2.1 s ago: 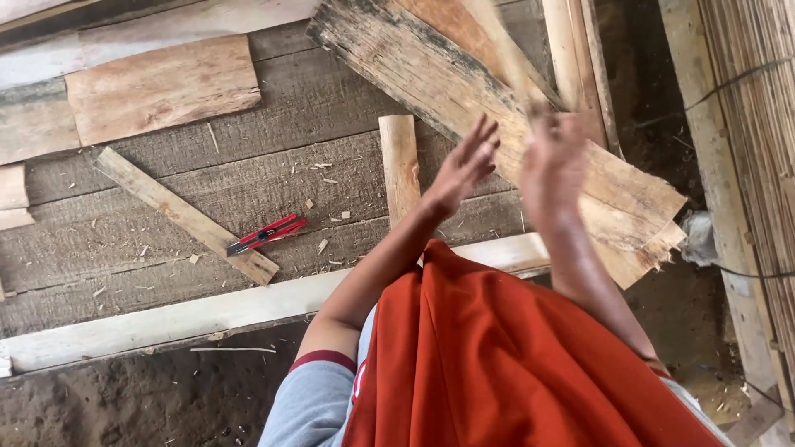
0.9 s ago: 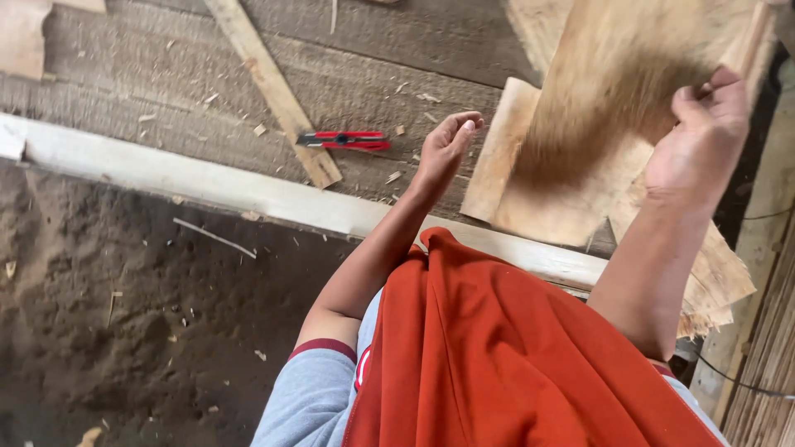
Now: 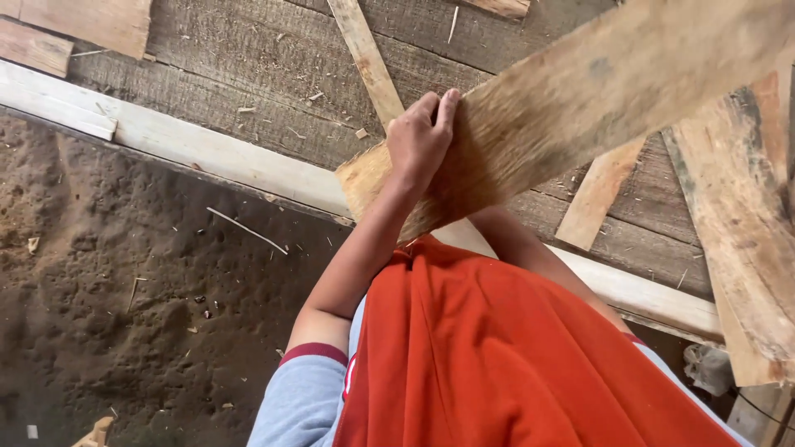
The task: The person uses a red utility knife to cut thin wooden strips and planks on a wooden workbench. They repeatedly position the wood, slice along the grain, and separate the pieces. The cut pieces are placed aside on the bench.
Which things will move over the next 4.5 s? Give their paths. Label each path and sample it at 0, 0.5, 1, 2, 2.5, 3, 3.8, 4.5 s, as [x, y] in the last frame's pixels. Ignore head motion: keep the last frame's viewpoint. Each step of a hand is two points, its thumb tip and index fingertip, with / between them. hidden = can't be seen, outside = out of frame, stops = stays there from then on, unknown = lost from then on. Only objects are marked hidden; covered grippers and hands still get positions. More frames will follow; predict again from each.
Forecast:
long wide wood veneer sheet: [584, 99] [557, 111] [519, 102] [567, 119] [551, 125] [554, 129] [517, 116] [580, 129]
red utility knife: hidden hidden [553, 188] [550, 227] [560, 280] [570, 324] [514, 199] [420, 74]
long narrow wooden strip: [370, 68] [365, 74] [530, 171] [550, 199] [553, 243] [546, 260] [477, 99] [531, 84]
left hand: [460, 97]/[445, 122] [401, 92]/[390, 113] [381, 71]/[368, 102] [446, 147]/[453, 101] [441, 138]/[449, 106] [432, 123]/[420, 78] [434, 128]/[405, 77] [406, 120]/[360, 65]
right hand: [509, 154]/[513, 149] [492, 148]/[498, 139] [550, 157]/[560, 151] [551, 170]/[547, 195] [522, 255]/[545, 283] [532, 305]/[554, 335] [499, 199]/[522, 201] [389, 65]/[399, 63]

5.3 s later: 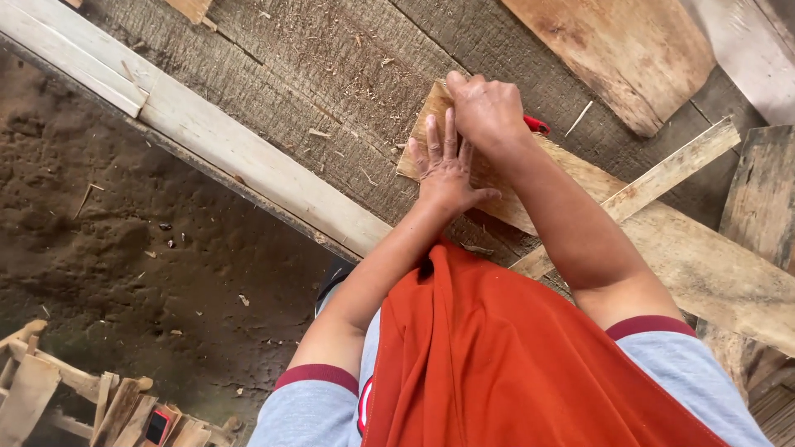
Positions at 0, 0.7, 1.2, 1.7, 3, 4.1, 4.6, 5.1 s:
long wide wood veneer sheet: [627, 230] [627, 230] [627, 230] [612, 220] [640, 235] [604, 222] [602, 224] [613, 225]
red utility knife: [512, 115] [576, 148] [507, 117] [497, 173] [605, 260] [610, 297] [602, 311] [558, 311]
long narrow wooden strip: [627, 201] [627, 201] [627, 201] [627, 201] [619, 216] [614, 248] [614, 248] [554, 234]
left hand: [499, 195]/[468, 123] [499, 200]/[471, 124] [499, 196]/[467, 124] [433, 177]/[469, 129] [554, 188]/[565, 148] [538, 164]/[545, 145] [574, 222]/[584, 185] [537, 218]/[567, 177]
right hand: [460, 94]/[464, 96] [528, 131]/[528, 129] [454, 104]/[464, 107] [485, 179]/[496, 173] [583, 244]/[631, 246] [586, 279]/[614, 287] [585, 284]/[610, 290] [532, 288]/[577, 265]

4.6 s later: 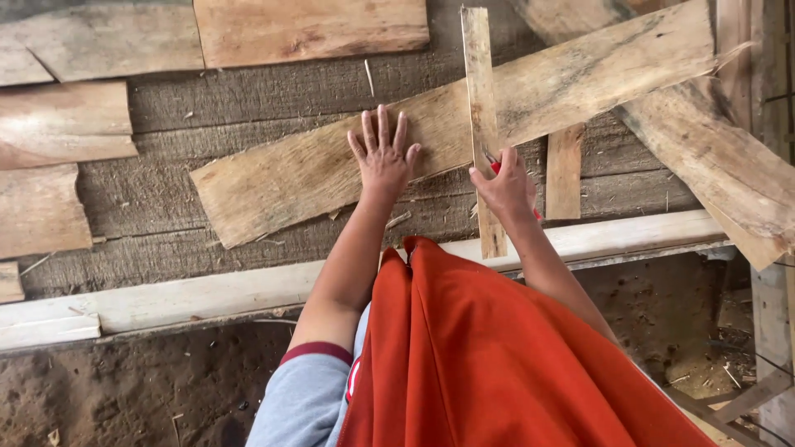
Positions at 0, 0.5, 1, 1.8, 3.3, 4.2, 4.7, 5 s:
red utility knife: [507, 181] [469, 211] [456, 221] [454, 225] [485, 210] [467, 216] [468, 184] [451, 127]
long narrow wooden strip: [483, 132] [429, 163] [420, 167] [417, 168] [463, 153] [425, 163] [426, 163] [425, 156]
left hand: [418, 144]/[403, 115] [406, 164]/[391, 121] [416, 170]/[406, 130] [417, 175]/[403, 128] [414, 151]/[403, 118] [425, 158]/[414, 120] [427, 168]/[414, 118] [429, 171]/[417, 119]
right hand: [473, 176]/[499, 162] [433, 213]/[449, 168] [420, 222]/[440, 179] [410, 224]/[433, 180] [452, 201]/[479, 159] [428, 213]/[448, 171] [457, 186]/[465, 174] [442, 132]/[449, 126]

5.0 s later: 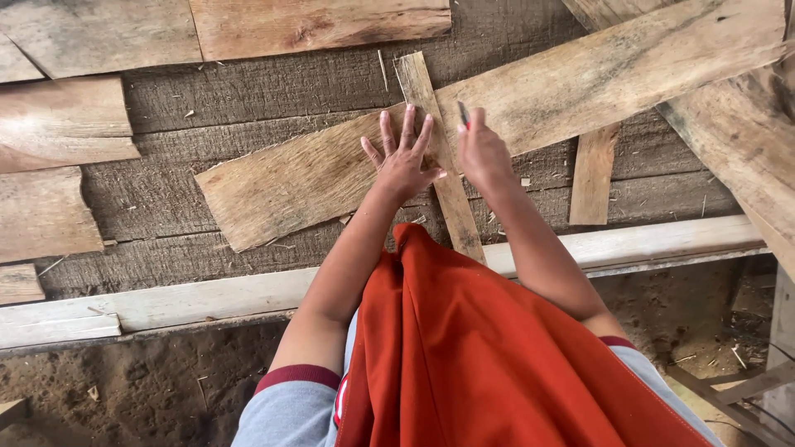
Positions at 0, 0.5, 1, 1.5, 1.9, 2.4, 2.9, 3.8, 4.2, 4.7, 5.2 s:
red utility knife: [470, 130] [456, 126] [466, 163] [488, 213] [460, 130] [457, 127] [478, 186] [458, 123] [460, 131] [486, 207] [536, 227]
right hand: [460, 137]/[468, 129] [431, 120]/[445, 108] [449, 159]/[453, 154] [472, 209]/[478, 199] [440, 124]/[450, 116] [432, 123]/[446, 118] [456, 183]/[464, 180] [441, 117]/[447, 113] [437, 130]/[448, 123] [470, 201]/[473, 194] [502, 175]/[513, 174]

